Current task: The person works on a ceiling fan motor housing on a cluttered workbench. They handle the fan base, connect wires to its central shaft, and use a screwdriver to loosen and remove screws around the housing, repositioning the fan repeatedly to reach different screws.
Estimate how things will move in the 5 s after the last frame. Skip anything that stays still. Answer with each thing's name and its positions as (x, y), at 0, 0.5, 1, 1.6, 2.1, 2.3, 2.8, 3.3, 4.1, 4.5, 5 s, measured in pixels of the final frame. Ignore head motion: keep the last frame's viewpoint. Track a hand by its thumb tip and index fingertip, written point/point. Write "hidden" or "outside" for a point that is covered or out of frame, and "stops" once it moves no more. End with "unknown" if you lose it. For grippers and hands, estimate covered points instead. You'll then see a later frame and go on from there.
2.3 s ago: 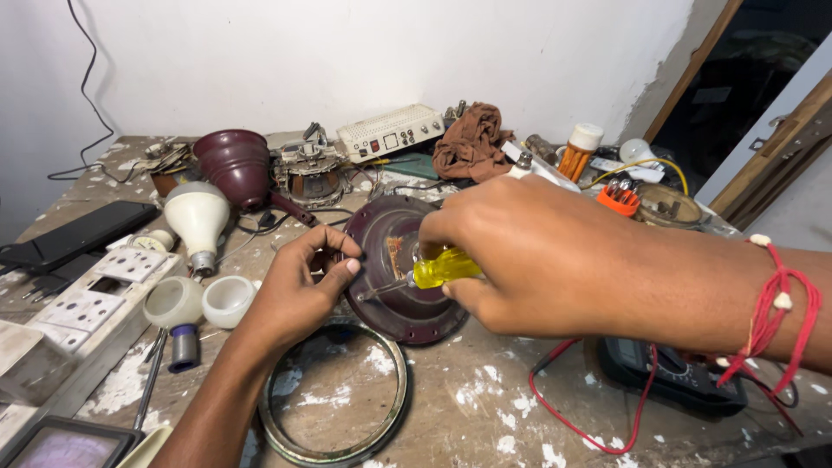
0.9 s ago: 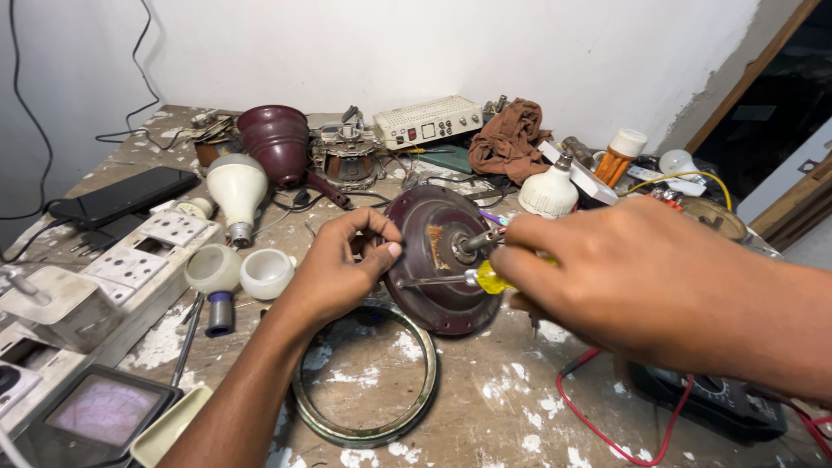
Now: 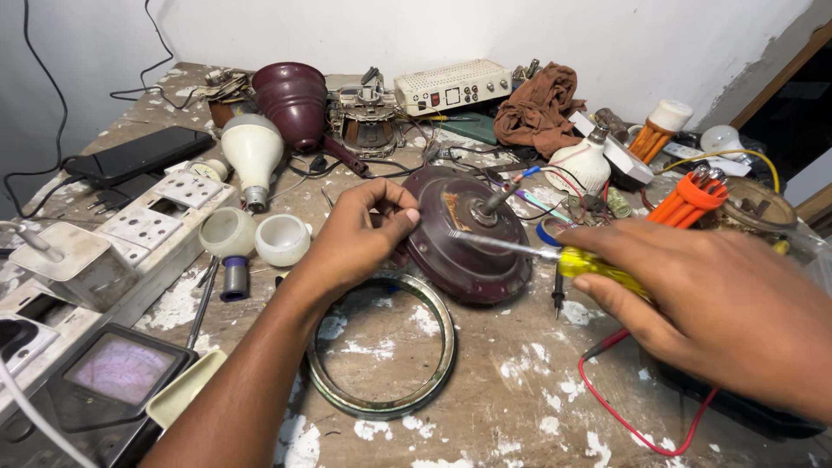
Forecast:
yellow-handled screwdriver: (569, 261) (642, 266) (615, 266) (573, 263) (574, 263) (570, 265) (515, 300) (529, 272) (428, 226) (461, 189) (394, 198)
green metal ring: (381, 343) (381, 343) (381, 343) (381, 343) (381, 343) (381, 343) (381, 343) (380, 341) (353, 304) (398, 262) (348, 263)
left hand: (417, 216)/(416, 211) (400, 220)/(396, 220) (400, 222)/(396, 218) (425, 230)/(383, 153) (431, 230)/(421, 183) (428, 229)/(419, 182) (404, 224)/(394, 195) (369, 306)/(357, 264) (318, 248)/(324, 226) (352, 196)/(358, 163) (355, 179)/(359, 154)
right hand: (576, 286)/(565, 232) (650, 287)/(641, 260) (620, 287)/(618, 261) (615, 290)/(588, 243) (617, 291)/(581, 248) (613, 293)/(574, 247) (537, 337)/(528, 287) (540, 299)/(542, 259) (424, 257)/(418, 255) (431, 248)/(439, 226) (342, 278)/(373, 239)

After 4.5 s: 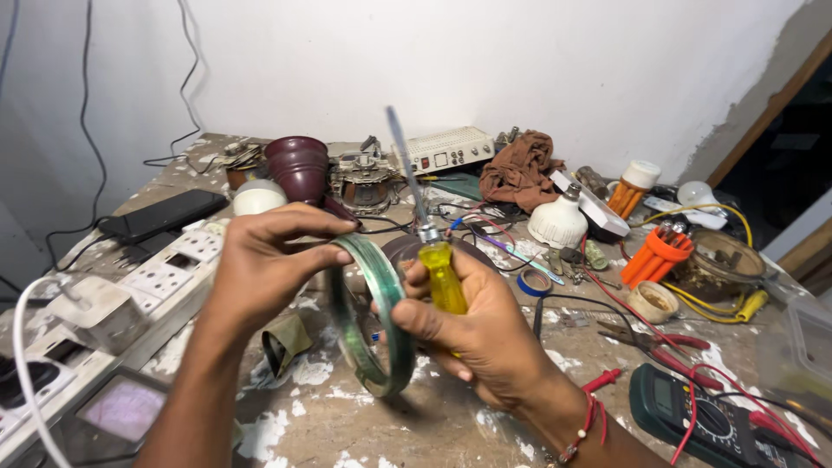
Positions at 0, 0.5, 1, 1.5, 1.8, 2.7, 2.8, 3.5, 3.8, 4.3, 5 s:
maroon ceiling fan motor housing: (435, 266) (435, 266) (435, 266) (435, 266) (435, 266) (480, 288) (480, 288) (481, 285) (481, 285) (487, 289) (489, 289)
yellow-handled screwdriver: (433, 250) (373, 258) (410, 216) (581, 275) (504, 254) (513, 228) (513, 227) (576, 278) (553, 320) (547, 315) (556, 311)
green metal ring: (368, 315) (325, 316) (327, 328) (300, 298) (293, 281) (386, 306) (378, 323) (366, 354) stops
left hand: (343, 254)/(348, 226) (346, 239)/(350, 218) (365, 283)/(365, 252) (352, 252)/(362, 239) (347, 242)/(355, 234) (361, 266)/(357, 256) (360, 272)/(366, 261) (351, 312)/(370, 293) (411, 271)/(383, 282) (434, 278)/(422, 281) (439, 279)/(426, 290)
right hand: (405, 301)/(416, 281) (325, 328)/(356, 294) (364, 240)/(376, 248) (530, 254)/(510, 279) (461, 252)/(474, 227) (491, 243)/(494, 253) (492, 243)/(498, 256) (558, 302)/(586, 313) (572, 348)/(566, 311) (575, 344)/(559, 305) (579, 336)/(562, 305)

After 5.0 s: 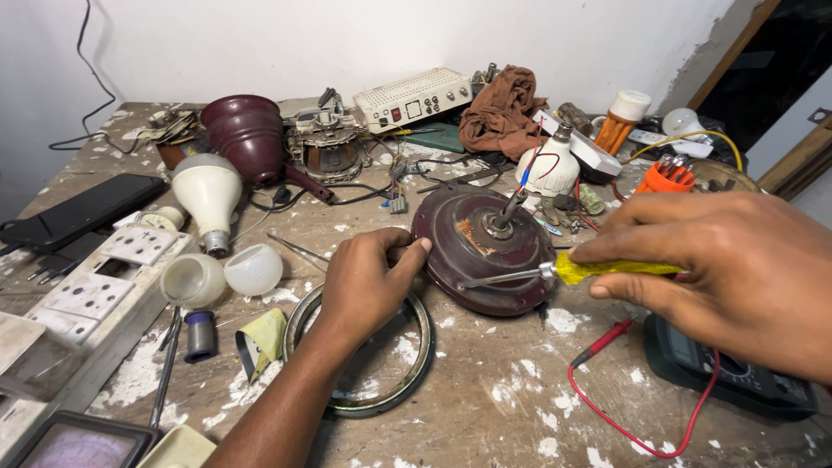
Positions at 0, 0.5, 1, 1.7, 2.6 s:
maroon ceiling fan motor housing: (484, 250) (485, 249) (485, 250) (487, 250) (480, 267)
yellow-handled screwdriver: (566, 268) (542, 231) (568, 249) (557, 241) (492, 235)
left hand: (426, 244)/(413, 257) (428, 245)/(417, 251) (430, 246)/(416, 251) (430, 246)/(417, 249) (410, 255)/(405, 250)
right hand: (595, 294)/(571, 261) (568, 241)/(554, 213) (599, 259)/(565, 240) (586, 251)/(563, 222) (522, 224)/(500, 214)

